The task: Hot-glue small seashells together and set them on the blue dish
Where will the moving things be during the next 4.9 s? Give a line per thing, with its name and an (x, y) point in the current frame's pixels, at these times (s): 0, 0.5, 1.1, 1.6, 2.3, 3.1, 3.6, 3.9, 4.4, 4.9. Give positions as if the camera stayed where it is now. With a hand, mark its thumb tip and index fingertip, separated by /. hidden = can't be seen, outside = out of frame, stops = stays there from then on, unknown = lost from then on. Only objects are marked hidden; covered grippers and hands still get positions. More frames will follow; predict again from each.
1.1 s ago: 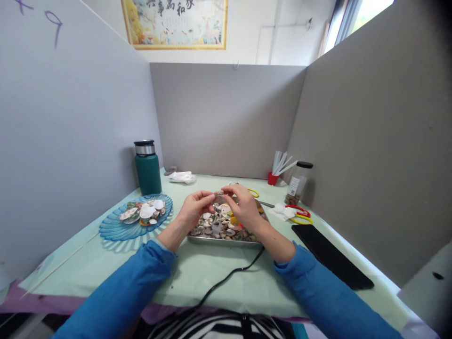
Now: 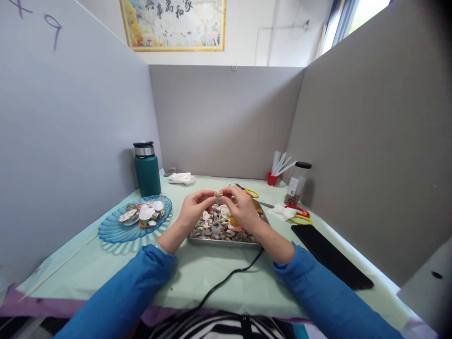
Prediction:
yellow hot glue gun: (234, 222) (234, 222) (234, 222) (234, 222) (234, 222) (234, 222) (234, 222) (234, 222) (239, 218) (257, 186)
right hand: (223, 197)/(221, 196) (222, 197)/(220, 190) (222, 198)/(219, 194) (222, 198)/(219, 194) (223, 198)/(220, 193) (224, 196)/(221, 199) (225, 197)/(221, 200) (231, 195)/(230, 198) (241, 220)/(244, 218) (249, 190)/(243, 190)

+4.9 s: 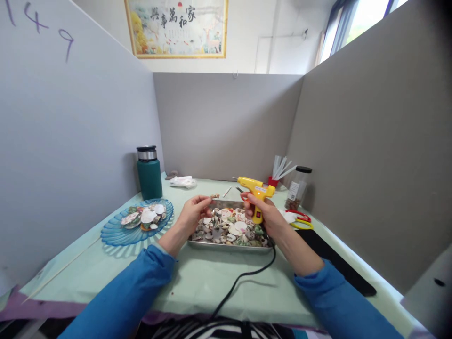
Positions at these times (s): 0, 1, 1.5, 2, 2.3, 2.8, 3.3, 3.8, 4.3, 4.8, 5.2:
yellow hot glue gun: (257, 191) (238, 206) (237, 207) (236, 208) (236, 208) (235, 209) (235, 209) (234, 210) (233, 211) (233, 211) (233, 225)
right hand: (250, 195)/(243, 194) (232, 216)/(231, 214) (231, 217)/(232, 215) (231, 216)/(233, 216) (231, 217)/(233, 216) (231, 217)/(233, 217) (231, 217)/(236, 219) (231, 218)/(235, 219) (233, 218)/(234, 219) (233, 218)/(235, 219) (235, 233)/(236, 220)

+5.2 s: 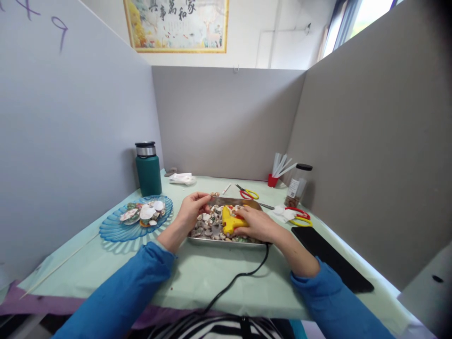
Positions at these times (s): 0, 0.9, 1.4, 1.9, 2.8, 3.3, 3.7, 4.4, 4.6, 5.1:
small speckled seashell cluster: (215, 195) (224, 204) stops
left hand: (212, 197)/(210, 197) (221, 206)/(220, 205) (223, 207)/(223, 202) (224, 208)/(223, 204) (225, 210)/(223, 206) (226, 209)/(225, 202) (225, 210)/(225, 205) (224, 207)/(221, 206) stops
right hand: (235, 230)/(236, 217) (229, 209)/(228, 206) (230, 209)/(228, 204) (229, 210)/(228, 205) (229, 211)/(226, 206) (230, 210)/(227, 204) (230, 211)/(226, 206) (233, 208)/(230, 203) (233, 208)/(230, 204) (232, 207)/(230, 208)

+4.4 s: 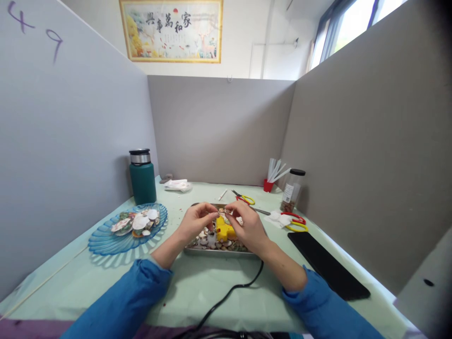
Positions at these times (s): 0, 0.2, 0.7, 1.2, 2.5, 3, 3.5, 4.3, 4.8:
small speckled seashell cluster: (222, 212) (222, 212) (223, 211) (223, 212) (223, 212) (222, 211) (222, 209) (214, 207) (142, 209)
left hand: (220, 214)/(217, 214) (220, 214)/(218, 214) (219, 213)/(217, 214) (221, 217)/(219, 211) (222, 218)/(221, 210) (222, 218)/(220, 208) (222, 218)/(219, 209) (211, 209)/(208, 210) (137, 210)/(137, 210)

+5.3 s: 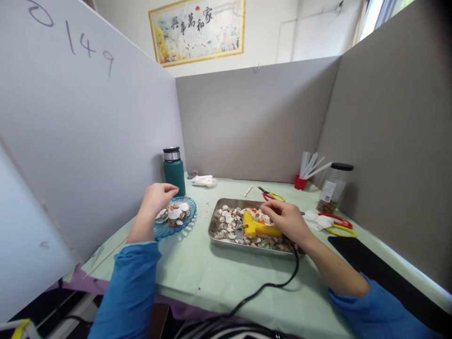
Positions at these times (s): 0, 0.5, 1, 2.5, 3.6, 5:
yellow hot glue gun: (257, 227) (256, 226) (274, 194) (272, 190) (269, 194) (271, 194)
left hand: (177, 191)/(178, 191) (223, 213)/(228, 214) (230, 220)/(234, 222) (237, 202)/(237, 196) (236, 224)/(241, 225) (245, 217)/(244, 218)
right hand: (262, 207)/(261, 213) (266, 233)/(261, 224) (269, 202)/(269, 197) (271, 196)/(264, 201) (268, 200)/(265, 209) (262, 208)/(263, 201)

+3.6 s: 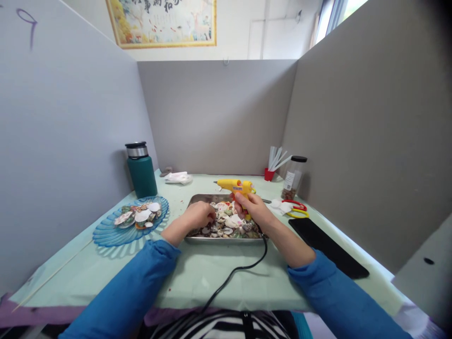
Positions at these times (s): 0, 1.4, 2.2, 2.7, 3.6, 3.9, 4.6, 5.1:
left hand: (210, 219)/(215, 220) (217, 211)/(217, 212) (215, 214)/(215, 214) (221, 215)/(222, 213) (222, 207)/(222, 208) (210, 213)/(212, 214) (210, 210)/(212, 211) (224, 209)/(222, 208)
right hand: (235, 193)/(234, 202) (232, 202)/(233, 195) (230, 202)/(232, 196) (226, 209)/(227, 204) (228, 205)/(229, 198) stops

